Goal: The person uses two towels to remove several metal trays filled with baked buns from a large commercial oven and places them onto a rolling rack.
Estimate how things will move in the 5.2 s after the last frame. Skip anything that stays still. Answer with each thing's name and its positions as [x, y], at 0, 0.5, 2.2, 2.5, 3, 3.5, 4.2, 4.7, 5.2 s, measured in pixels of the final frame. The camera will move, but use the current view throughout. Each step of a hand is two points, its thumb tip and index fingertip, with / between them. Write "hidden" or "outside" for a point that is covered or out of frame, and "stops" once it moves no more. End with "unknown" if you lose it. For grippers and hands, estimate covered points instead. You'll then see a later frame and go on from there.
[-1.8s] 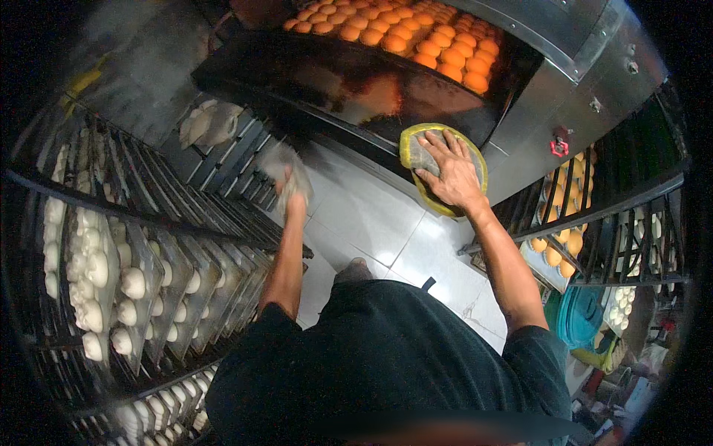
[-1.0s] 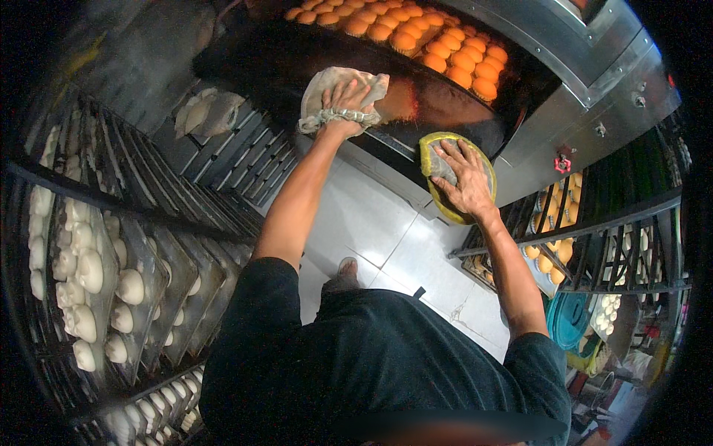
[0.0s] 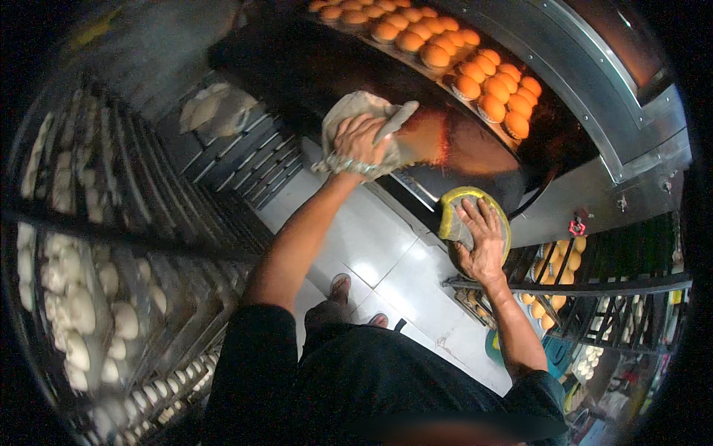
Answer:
grey cloth towel: [361, 134] [364, 134] [370, 143] [369, 147] [370, 146] [366, 147] [365, 147] [356, 161] [351, 188]
left hand: [388, 138]/[384, 121] [388, 148]/[383, 130] [392, 165]/[394, 137] [390, 166]/[392, 140] [393, 163]/[391, 140] [392, 164]/[391, 140] [391, 156]/[391, 131] [384, 170]/[372, 140] [340, 158]/[361, 156]

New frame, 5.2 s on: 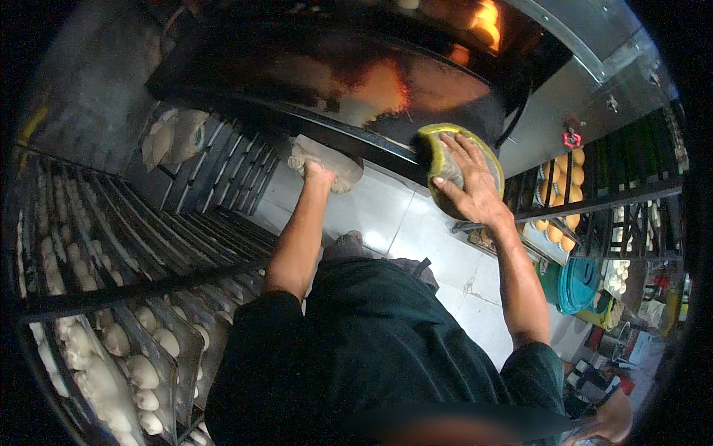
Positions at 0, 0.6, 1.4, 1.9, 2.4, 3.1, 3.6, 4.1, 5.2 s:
grey cloth towel: [325, 163] [333, 159] [318, 149] [326, 142] [329, 140] [325, 156] [319, 157] [327, 160] [330, 154]
yellow-edged grey pot holder: [460, 167] [460, 161] [452, 163] [439, 162] [444, 160] [438, 160] [440, 156] [447, 160] [450, 155]
left hand: [305, 137]/[325, 128] [323, 127]/[340, 121] [318, 126]/[334, 115] [316, 124]/[331, 113] [324, 122]/[337, 112] [311, 126]/[321, 119] [306, 122]/[317, 114] [314, 123]/[327, 116] [326, 115]/[339, 109]
right hand: [437, 182]/[443, 142] [439, 182]/[438, 136] [444, 189]/[434, 138] [436, 185]/[434, 137] [442, 187]/[435, 137] [420, 184]/[414, 134] [412, 181]/[411, 135] [420, 172]/[428, 130] [430, 148]/[440, 124]

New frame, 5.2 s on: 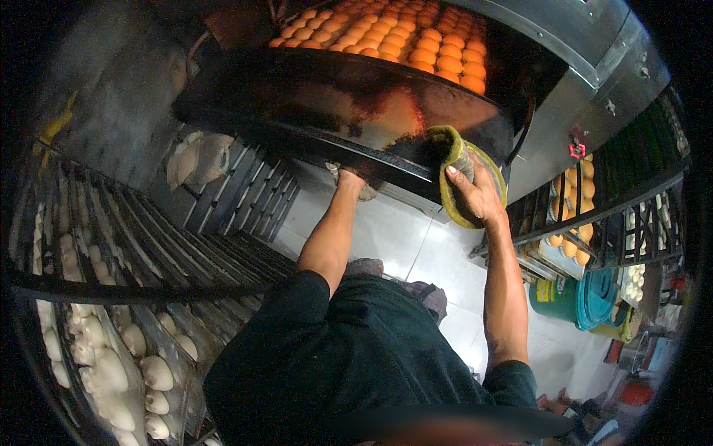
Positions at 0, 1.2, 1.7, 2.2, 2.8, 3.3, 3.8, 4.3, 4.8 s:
grey cloth towel: [352, 181] [360, 184] [359, 187] [361, 185] [358, 164] [400, 54] [405, 102] [377, 204] [381, 48]
yellow-edged grey pot holder: [466, 175] [463, 175] [461, 173] [462, 174] [515, 171] [511, 231] [438, 193] [389, 238] [468, 229]
steel oven door: [345, 111] [345, 111] [345, 111] [349, 112] [351, 120] [403, 66] [360, 62] [360, 62] [393, 50]
left hand: [348, 143]/[360, 137] [352, 153]/[365, 149] [348, 156]/[364, 151] [349, 155]/[365, 152] [340, 136]/[360, 126] [376, 35]/[397, 28] [406, 98]/[396, 80] [396, 205]/[392, 194] [355, 35]/[374, 26]
right hand: [447, 169]/[455, 147] [448, 180]/[455, 150] [448, 182]/[454, 148] [447, 181]/[453, 146] [512, 189]/[522, 175] [525, 228]/[519, 222] [470, 164]/[442, 163] [392, 188]/[372, 198] [494, 213]/[475, 205]

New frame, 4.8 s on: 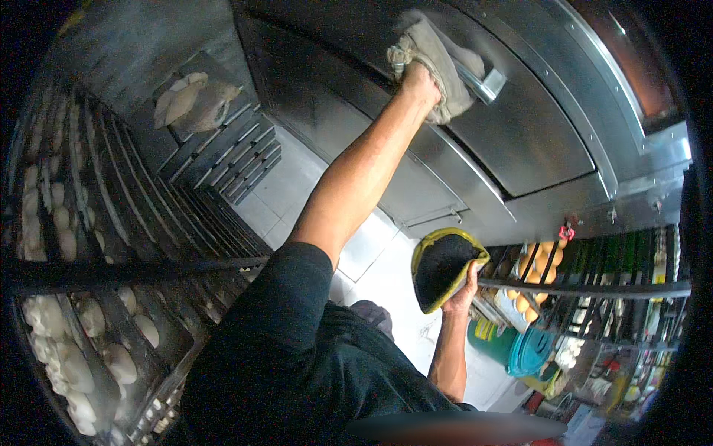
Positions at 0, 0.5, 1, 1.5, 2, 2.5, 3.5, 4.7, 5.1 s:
grey cloth towel: [435, 67] [365, 156] [337, 198] [310, 235] [304, 285] [271, 365] [396, 155] [400, 145] [404, 149]
yellow-edged grey pot holder: [447, 268] [570, 263] [473, 226] [467, 211] [466, 217] [464, 226] [467, 230] stops
steel oven door: [451, 78] [383, 114] [381, 125] [372, 100] stops
left hand: [417, 43]/[438, 43] [358, 125]/[382, 119] [345, 167]/[360, 170] [301, 216]/[319, 213] [287, 276]/[302, 270] [256, 352]/[266, 349] [416, 165]/[407, 139] [419, 159]/[425, 136] [426, 168]/[434, 146]
right hand: [476, 263]/[459, 248] [565, 268]/[563, 268] [443, 219]/[466, 188] [440, 205]/[452, 175] [433, 227]/[458, 182] [437, 229]/[443, 197] [439, 232]/[454, 199] stops

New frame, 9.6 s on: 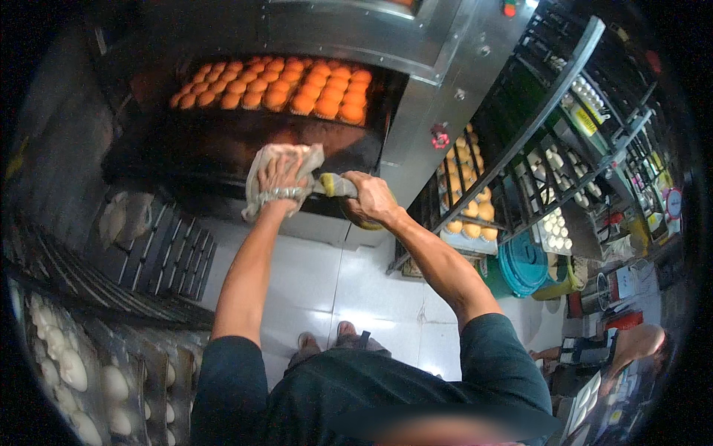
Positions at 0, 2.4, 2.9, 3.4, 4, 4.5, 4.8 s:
grey cloth towel: [282, 176] [284, 112] [271, 123] [241, 216] [269, 356] [325, 399] [403, 366]
yellow-edged grey pot holder: [354, 197] [519, 69] [361, 165] [372, 217] [412, 314] [471, 374] [507, 382]
metal tray of twelve baked buns: [332, 91] [323, 87] [321, 86] [311, 135] [331, 252] [410, 299] [483, 299]
left hand: [303, 180]/[298, 158] [289, 103]/[282, 103] [272, 118]/[265, 115] [255, 198]/[241, 186] [246, 340]/[253, 328] [323, 390]/[327, 382] [410, 359]/[408, 352]
right hand: [351, 198]/[344, 176] [519, 73]/[524, 66] [374, 144]/[362, 153] [388, 190]/[372, 191] [415, 303]/[409, 295] [472, 369]/[467, 360] [509, 374]/[508, 369]

